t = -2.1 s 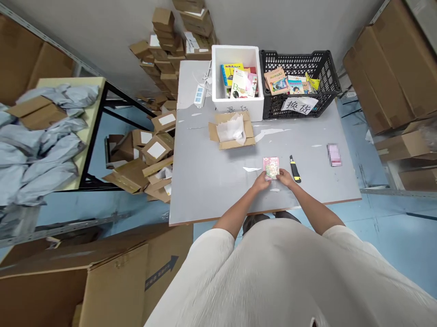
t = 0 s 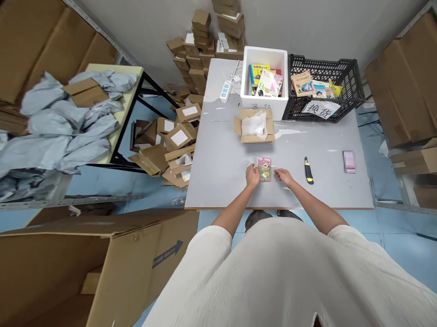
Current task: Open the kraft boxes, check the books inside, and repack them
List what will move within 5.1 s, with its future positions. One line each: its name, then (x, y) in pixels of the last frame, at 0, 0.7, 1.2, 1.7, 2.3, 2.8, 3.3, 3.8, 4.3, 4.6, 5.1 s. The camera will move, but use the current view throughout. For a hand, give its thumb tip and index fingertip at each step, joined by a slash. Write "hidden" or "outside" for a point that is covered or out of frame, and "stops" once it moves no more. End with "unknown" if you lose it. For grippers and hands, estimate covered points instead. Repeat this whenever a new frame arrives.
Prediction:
pink illustrated book: (264, 169) (261, 172) (272, 166) (299, 148) (325, 110) (324, 90) stops
open kraft box with white wrapping: (254, 126) (254, 126) (254, 126) (254, 126) (254, 126) (254, 126) (254, 126) (254, 126) (253, 128) (253, 129) (235, 142)
left hand: (256, 166)/(256, 165) (257, 179)/(254, 173) (268, 174)/(268, 170) (291, 161)/(291, 159) (314, 125)/(313, 122) (315, 111)/(310, 108) (313, 123)/(309, 122) (289, 142)/(286, 140) (243, 144)/(234, 136) (244, 142)/(241, 131) (228, 158)/(223, 150)
right hand: (276, 170)/(274, 172) (268, 180)/(267, 176) (277, 177)/(278, 177) (304, 156)/(302, 155) (329, 120)/(327, 122) (325, 109)/(326, 107) (321, 124)/(321, 123) (303, 138)/(302, 137) (271, 137)/(272, 133) (266, 139)/(269, 134) (251, 150)/(250, 146)

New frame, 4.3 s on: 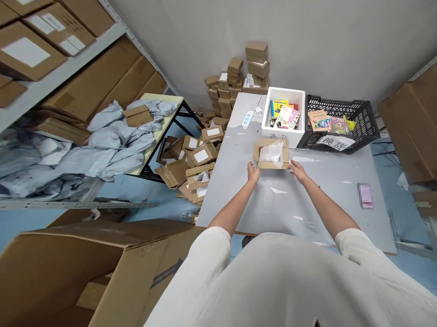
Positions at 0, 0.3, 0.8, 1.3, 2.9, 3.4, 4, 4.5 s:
open kraft box with white wrapping: (271, 154) (271, 156) (254, 167) (209, 179) hidden hidden hidden hidden
left hand: (261, 169)/(253, 160) (262, 167)/(260, 157) (246, 181)/(242, 173) (206, 198)/(200, 189) (127, 260)/(114, 252) (72, 320)/(65, 308) (83, 317)/(80, 306) (131, 294)/(133, 289)
right hand: (288, 165)/(288, 160) (283, 166)/(285, 161) (268, 176)/(267, 172) (227, 184)/(227, 178) (126, 236)/(137, 227) (69, 287)/(87, 272) (92, 275)/(100, 271) (141, 265)/(143, 263)

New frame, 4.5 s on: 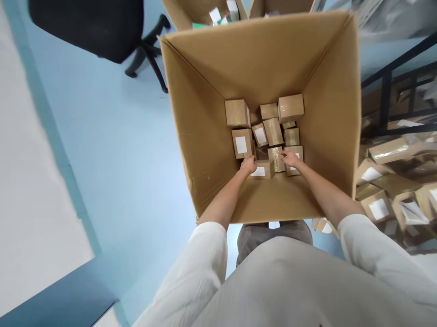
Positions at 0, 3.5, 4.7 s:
long sealed kraft box with white labels: (260, 170) outside outside
right hand: (279, 158)/(279, 156) outside (435, 278)/(431, 258)

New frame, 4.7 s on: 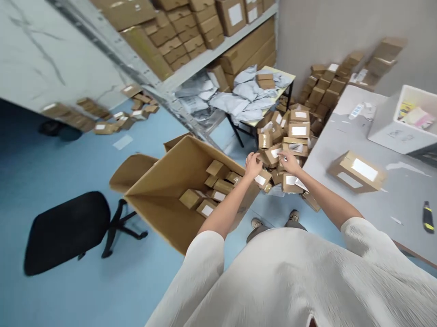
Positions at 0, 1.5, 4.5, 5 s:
sealed kraft box with white labels: hidden (225, 183) (310, 150) (351, 155)
left hand: (260, 163)/(260, 155) (231, 191)/(230, 190) unknown
right hand: (280, 159)/(276, 155) (237, 183)/(238, 180) (311, 152)/(311, 151) (338, 166)/(335, 163)

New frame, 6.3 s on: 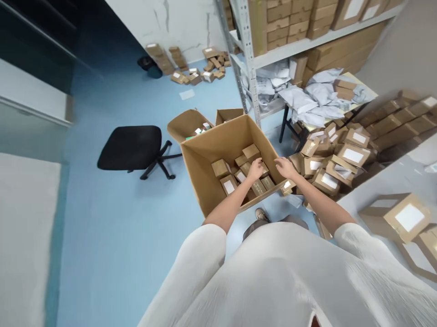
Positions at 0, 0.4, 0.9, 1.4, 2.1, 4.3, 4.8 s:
small sealed kraft box with white label: hidden (259, 188) (259, 188) (259, 188) (258, 188) (344, 197) (371, 216)
left hand: (263, 167)/(263, 158) (245, 171)/(244, 164) (245, 178)/(244, 174) (250, 183)/(250, 180) (250, 185)/(251, 181) (333, 193)/(335, 186) unknown
right hand: (278, 165)/(273, 161) (263, 166)/(260, 163) (260, 171)/(260, 168) (260, 174)/(263, 170) (259, 174)/(264, 167) (361, 217)/(355, 214) (388, 238)/(384, 232)

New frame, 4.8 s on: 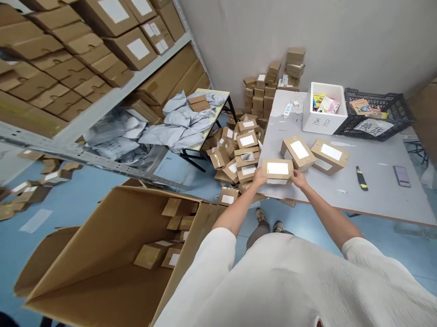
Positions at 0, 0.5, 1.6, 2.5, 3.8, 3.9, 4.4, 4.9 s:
small sealed kraft box with white label: (277, 171) (282, 160) (273, 155) (270, 151) stops
right hand: (291, 176)/(289, 174) (290, 168)/(290, 166) (279, 164)/(278, 159) (301, 153)/(298, 149) (308, 158)/(312, 149) (306, 156)/(309, 149) (303, 162)/(303, 157) (298, 163)/(299, 154)

